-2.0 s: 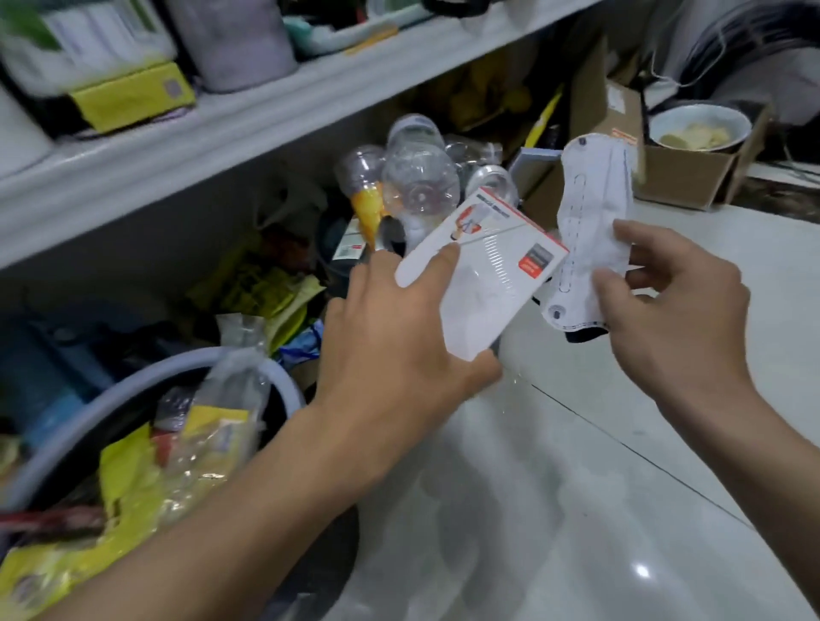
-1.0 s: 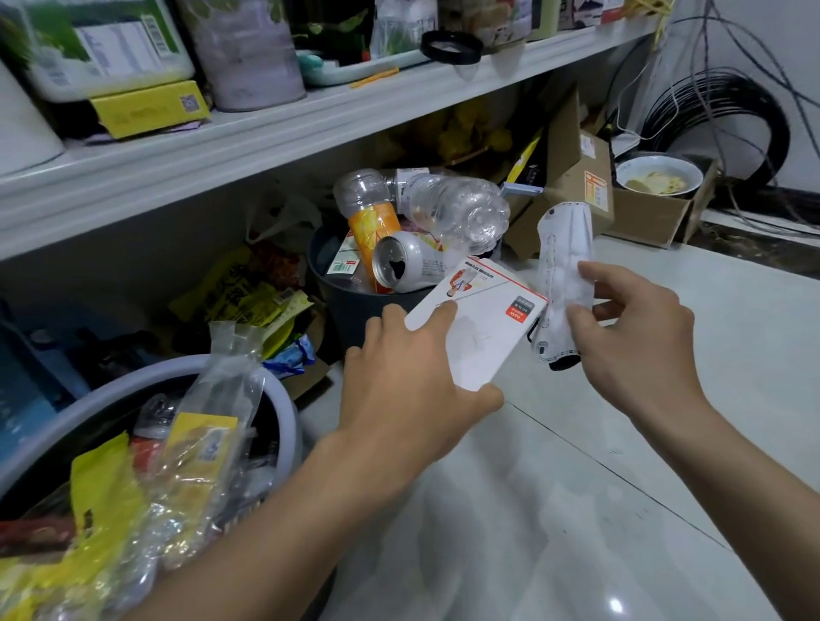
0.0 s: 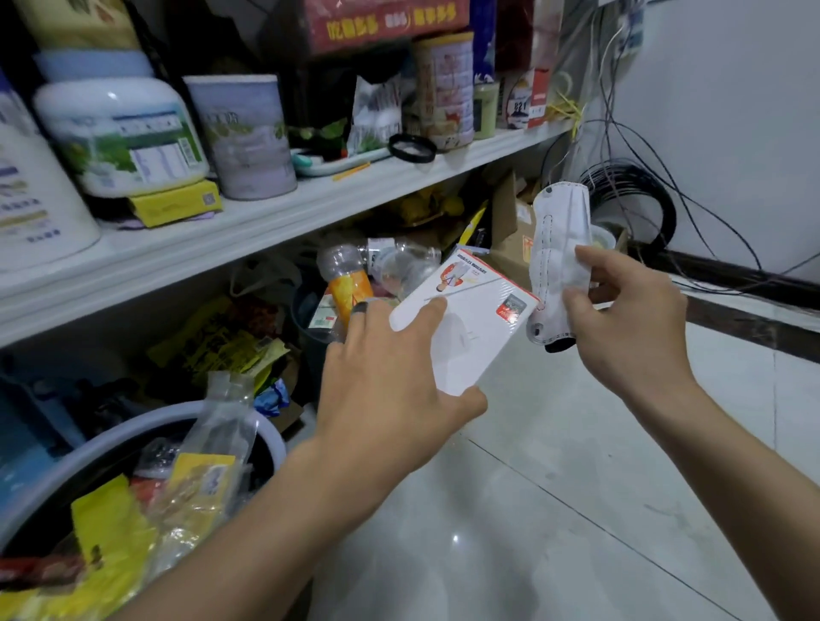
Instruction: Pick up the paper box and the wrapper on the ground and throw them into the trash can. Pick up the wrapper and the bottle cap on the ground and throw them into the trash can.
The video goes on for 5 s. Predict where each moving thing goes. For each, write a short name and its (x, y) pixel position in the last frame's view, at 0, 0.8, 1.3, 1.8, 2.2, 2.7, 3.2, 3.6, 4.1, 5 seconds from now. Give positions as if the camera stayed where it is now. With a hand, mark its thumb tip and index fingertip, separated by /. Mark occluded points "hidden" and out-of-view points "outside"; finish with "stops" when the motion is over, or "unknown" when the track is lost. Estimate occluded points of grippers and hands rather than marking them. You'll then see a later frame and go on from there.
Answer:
white paper box with red trim: (469, 318) (37, 436) (44, 519) (46, 500) (35, 547) stops
white and black mask-shaped wrapper: (557, 262) (194, 327) (148, 444) (182, 466) (231, 503) stops
left hand: (485, 373)/(442, 273) (103, 486)/(23, 389) (101, 542)/(46, 489) (114, 503)/(89, 448) (312, 389)/(295, 328) (698, 446)/(672, 388) outside outside (816, 565)/(798, 521) (755, 535)/(737, 493)
right hand: (573, 285)/(576, 245) (210, 348)/(197, 304) (150, 450)/(151, 400) (168, 471)/(186, 437) (334, 404)/(348, 345) (709, 463)/(722, 420) outside outside outside outside

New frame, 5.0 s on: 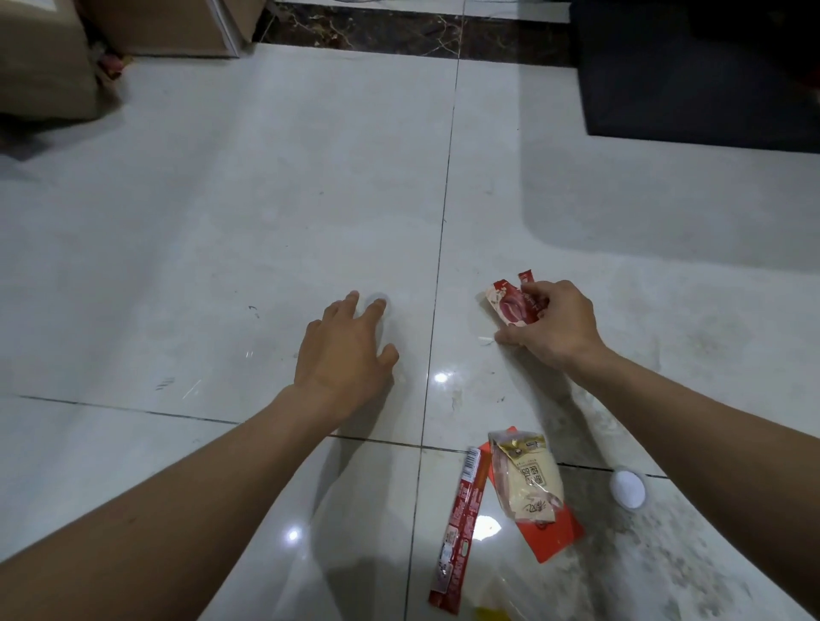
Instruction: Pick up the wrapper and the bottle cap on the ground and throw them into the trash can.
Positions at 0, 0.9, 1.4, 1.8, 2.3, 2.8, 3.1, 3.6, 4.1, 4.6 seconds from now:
torn red and white wrapper: (512, 302) (363, 304) outside hidden hidden hidden hidden hidden hidden hidden
translucent white bottle cap: (378, 303) (283, 331) outside hidden hidden hidden hidden hidden hidden hidden
left hand: (394, 337)/(379, 289) (301, 328)/(285, 301) outside unknown
right hand: (492, 330)/(522, 287) (350, 335)/(376, 287) outside unknown

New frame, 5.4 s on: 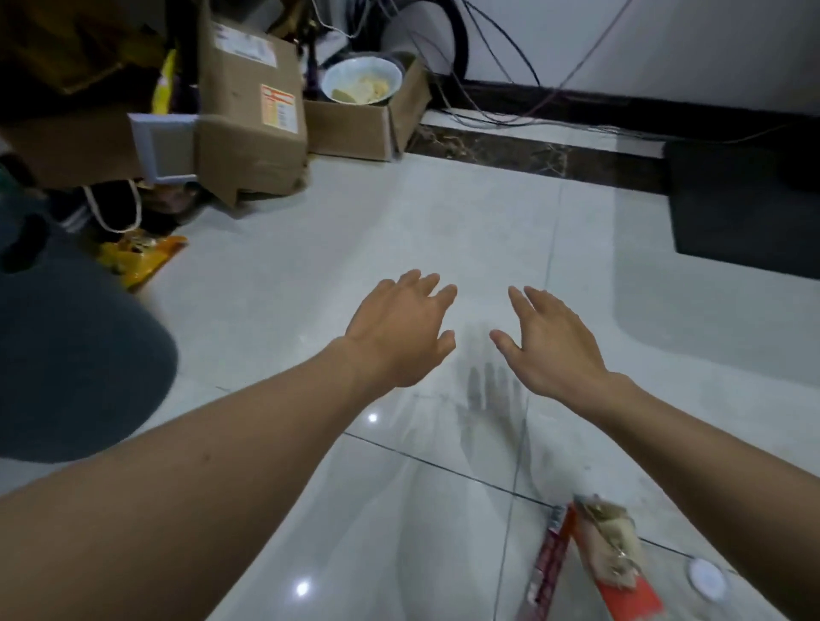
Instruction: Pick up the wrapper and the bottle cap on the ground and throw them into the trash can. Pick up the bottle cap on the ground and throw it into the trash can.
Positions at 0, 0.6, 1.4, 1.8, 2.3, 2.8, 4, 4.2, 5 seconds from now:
green bottle cap: hidden (677, 457) (677, 457) (680, 454) (672, 442) (547, 367) outside outside hidden
white bottle cap: (706, 577) (706, 577) (730, 567) (769, 545) (724, 505) (611, 407) (62, 436) outside hidden
left hand: (455, 323)/(449, 280) (635, 463)/(651, 412) (634, 484)/(648, 435) (681, 469)/(688, 430) (670, 442)/(667, 424) (553, 373)/(546, 352) outside outside unknown
right hand: (494, 326)/(516, 281) (713, 524)/(740, 480) (721, 572)/(720, 542) (741, 544)/(758, 515) (706, 505)/(720, 480) (591, 412)/(605, 383) (58, 452)/(72, 382) outside unknown

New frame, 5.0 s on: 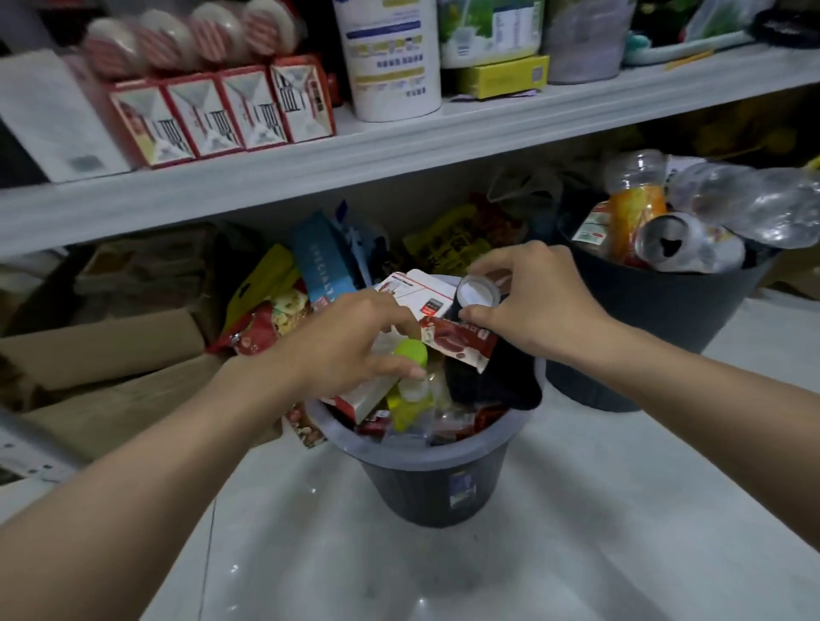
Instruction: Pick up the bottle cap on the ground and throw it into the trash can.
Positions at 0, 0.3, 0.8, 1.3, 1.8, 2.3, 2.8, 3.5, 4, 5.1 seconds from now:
green bottle cap: (410, 353) (405, 372) (396, 403) hidden hidden hidden hidden hidden hidden hidden
white bottle cap: (477, 294) (444, 313) (434, 340) hidden hidden hidden hidden hidden hidden hidden
left hand: (431, 368)/(423, 339) (424, 387)/(427, 355) (401, 356)/(396, 324) (492, 317)/(491, 269) outside outside unknown
right hand: (459, 305)/(466, 267) (423, 322)/(432, 279) (414, 358)/(423, 310) (523, 328)/(518, 284) outside outside unknown

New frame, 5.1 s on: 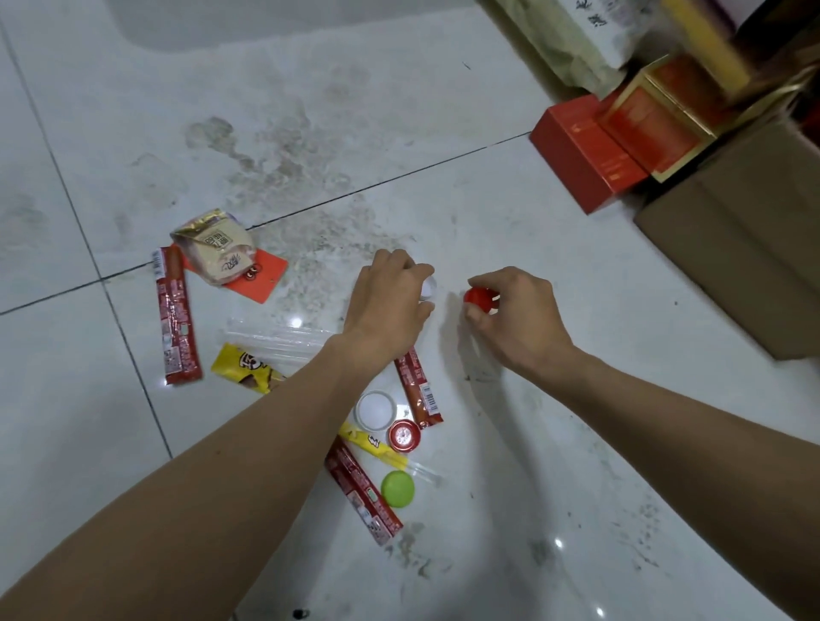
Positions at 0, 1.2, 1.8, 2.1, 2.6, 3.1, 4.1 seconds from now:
red bottle cap: (479, 300) outside outside hidden hidden hidden hidden
small white bottle cap: (427, 288) outside hidden hidden hidden hidden hidden
left hand: (428, 297)/(429, 267) outside unknown
right hand: (470, 293)/(468, 281) outside outside unknown

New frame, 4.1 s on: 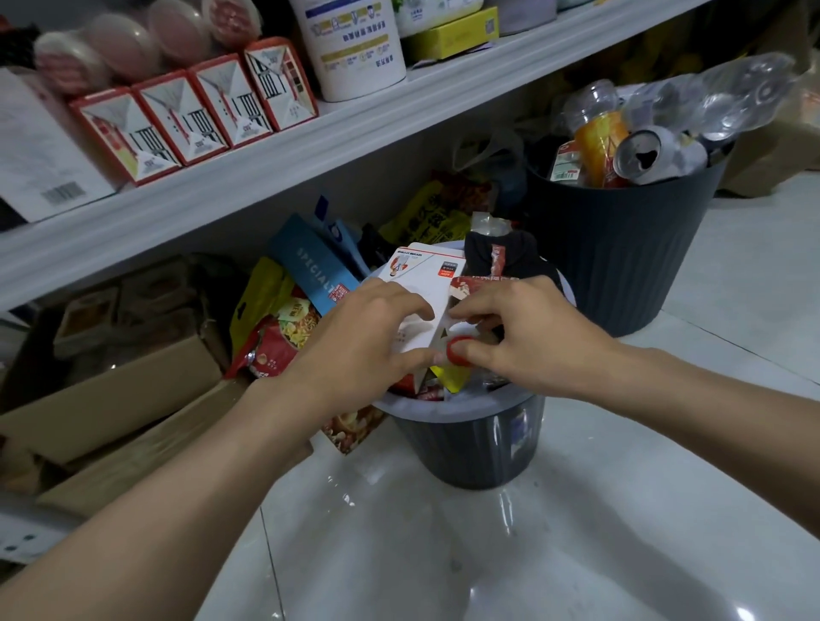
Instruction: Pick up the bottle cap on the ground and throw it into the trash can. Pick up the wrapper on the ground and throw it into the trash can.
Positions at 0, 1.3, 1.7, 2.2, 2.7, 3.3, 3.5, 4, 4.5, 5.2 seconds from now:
left hand: (449, 349)/(436, 314) outside outside outside outside outside outside outside outside outside
right hand: (451, 338)/(441, 307) outside outside outside unknown

